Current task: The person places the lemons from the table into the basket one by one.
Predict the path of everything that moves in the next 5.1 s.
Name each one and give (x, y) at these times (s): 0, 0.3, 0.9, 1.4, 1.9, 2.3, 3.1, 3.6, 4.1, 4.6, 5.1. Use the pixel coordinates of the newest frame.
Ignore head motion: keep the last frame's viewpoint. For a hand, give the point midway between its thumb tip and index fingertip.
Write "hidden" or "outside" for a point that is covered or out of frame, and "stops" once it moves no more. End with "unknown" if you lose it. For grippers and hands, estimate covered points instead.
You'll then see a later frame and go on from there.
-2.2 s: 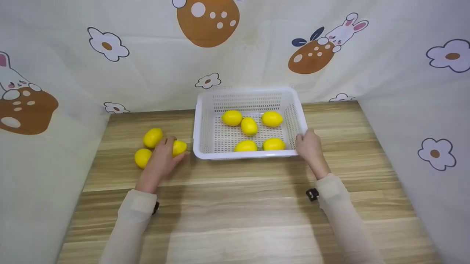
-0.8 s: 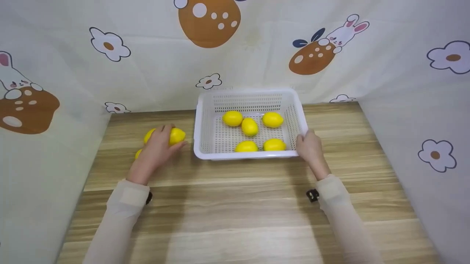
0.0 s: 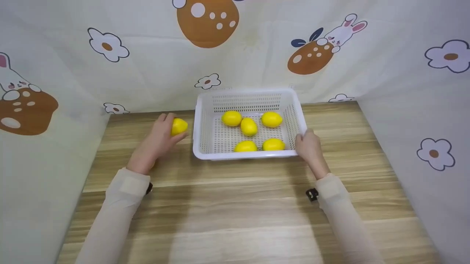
yellow lemon: (178, 127) (180, 124) (186, 119) (195, 116) (204, 115) (208, 116) (219, 114) (225, 112) (227, 116) (219, 124) (219, 124)
left hand: (180, 128) (181, 126) (188, 122) (198, 119) (205, 117) (210, 119) (221, 118) (227, 114) (229, 115) (225, 118) (220, 121)

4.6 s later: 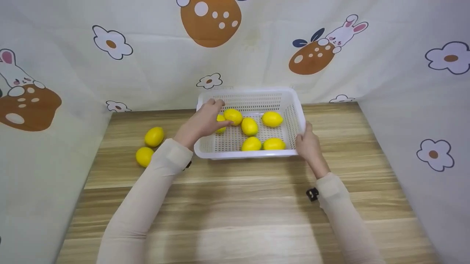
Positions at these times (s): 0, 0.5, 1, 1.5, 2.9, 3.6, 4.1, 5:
left hand: (226, 116) (221, 120) (213, 123) (207, 127) (184, 139) (168, 145) (157, 149) (146, 153)

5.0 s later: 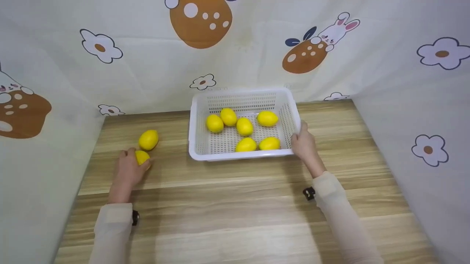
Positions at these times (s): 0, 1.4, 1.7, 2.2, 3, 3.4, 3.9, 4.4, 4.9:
yellow lemon: (140, 158) (140, 157) (140, 157) (139, 158) (140, 160) (141, 159) (145, 155) (151, 148) (156, 143)
left hand: (140, 157) (138, 159) (141, 160) (139, 159) (140, 161) (141, 159) (144, 155) (151, 149) (157, 145)

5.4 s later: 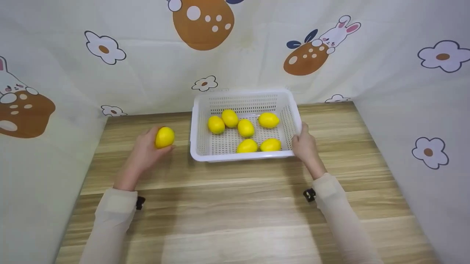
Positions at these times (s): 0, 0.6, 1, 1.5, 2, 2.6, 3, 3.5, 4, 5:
yellow lemon: (164, 137) (174, 133) (180, 130) (186, 128) (192, 125) (201, 123) (207, 122) (213, 122) (219, 123) (233, 141)
left hand: (166, 140) (175, 134) (182, 132) (188, 130) (194, 127) (203, 125) (208, 124) (216, 124) (221, 125) (216, 127)

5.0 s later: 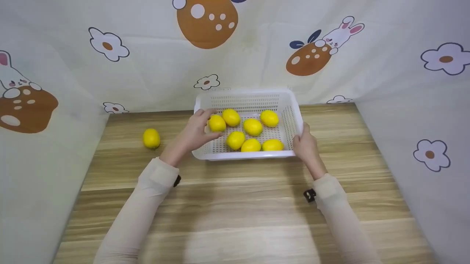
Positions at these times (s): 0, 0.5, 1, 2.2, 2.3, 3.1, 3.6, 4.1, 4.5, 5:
left hand: (217, 125) (213, 130) (204, 133) (183, 138) (181, 139) (168, 140) (159, 142) (152, 142) (149, 142) (148, 141)

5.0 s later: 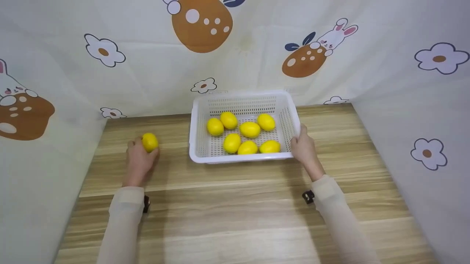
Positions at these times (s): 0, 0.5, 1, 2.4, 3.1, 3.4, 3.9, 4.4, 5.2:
yellow lemon: (150, 142) (149, 142) (150, 141) (151, 138) (152, 140) (153, 139) (156, 137) (162, 135) (172, 128)
left hand: (146, 145) (147, 144) (148, 142) (149, 141) (151, 141) (151, 140) (156, 137) (162, 135) (174, 129)

